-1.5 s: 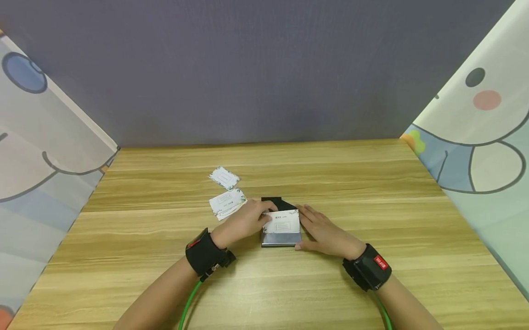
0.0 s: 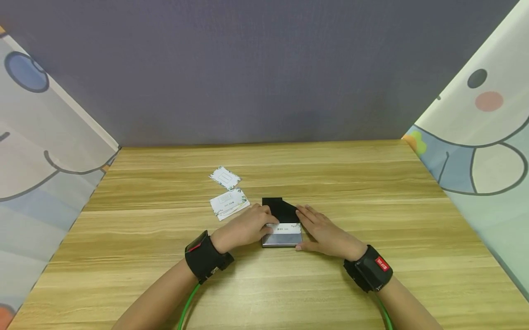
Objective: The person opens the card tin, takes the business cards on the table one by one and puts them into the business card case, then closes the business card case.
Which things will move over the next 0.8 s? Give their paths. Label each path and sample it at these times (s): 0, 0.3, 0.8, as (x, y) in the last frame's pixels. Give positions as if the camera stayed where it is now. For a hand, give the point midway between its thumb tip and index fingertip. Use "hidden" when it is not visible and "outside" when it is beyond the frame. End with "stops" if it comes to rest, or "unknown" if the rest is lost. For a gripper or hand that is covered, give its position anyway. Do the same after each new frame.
left hand: (274, 233) (271, 226) (238, 202)

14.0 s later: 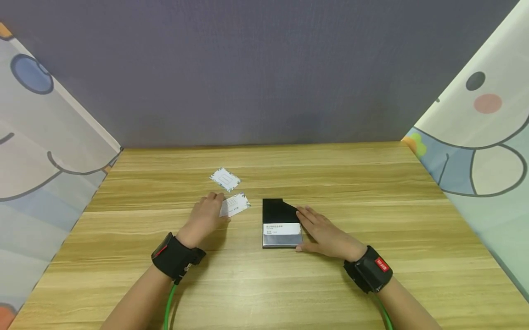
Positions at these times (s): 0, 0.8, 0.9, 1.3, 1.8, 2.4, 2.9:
left hand: (223, 213) (222, 212) (222, 213) (220, 215) (221, 213) (222, 202) unknown

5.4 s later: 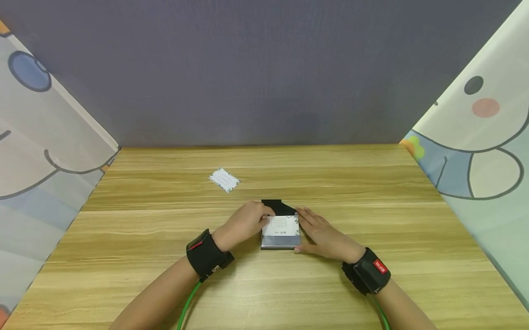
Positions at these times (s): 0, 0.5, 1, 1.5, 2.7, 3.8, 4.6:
white business card with leafy border: (224, 180) (224, 180) (224, 180) (224, 180) (228, 187) (233, 200) (236, 205)
left hand: (271, 224) (272, 231) (274, 233) (264, 217) (226, 204) (223, 205) (226, 212)

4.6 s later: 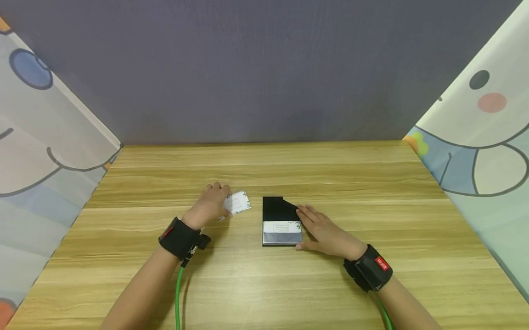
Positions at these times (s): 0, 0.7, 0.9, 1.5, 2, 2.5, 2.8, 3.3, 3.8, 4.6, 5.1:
white business card with leafy border: (237, 203) (246, 201) (253, 203) (277, 213) (282, 217) (282, 221) (282, 221) (282, 220) (282, 223) (285, 228) (282, 227)
left hand: (228, 209) (237, 197) (247, 198) (271, 208) (278, 213) (278, 217) (278, 217) (278, 217) (279, 221) (281, 231) (268, 206)

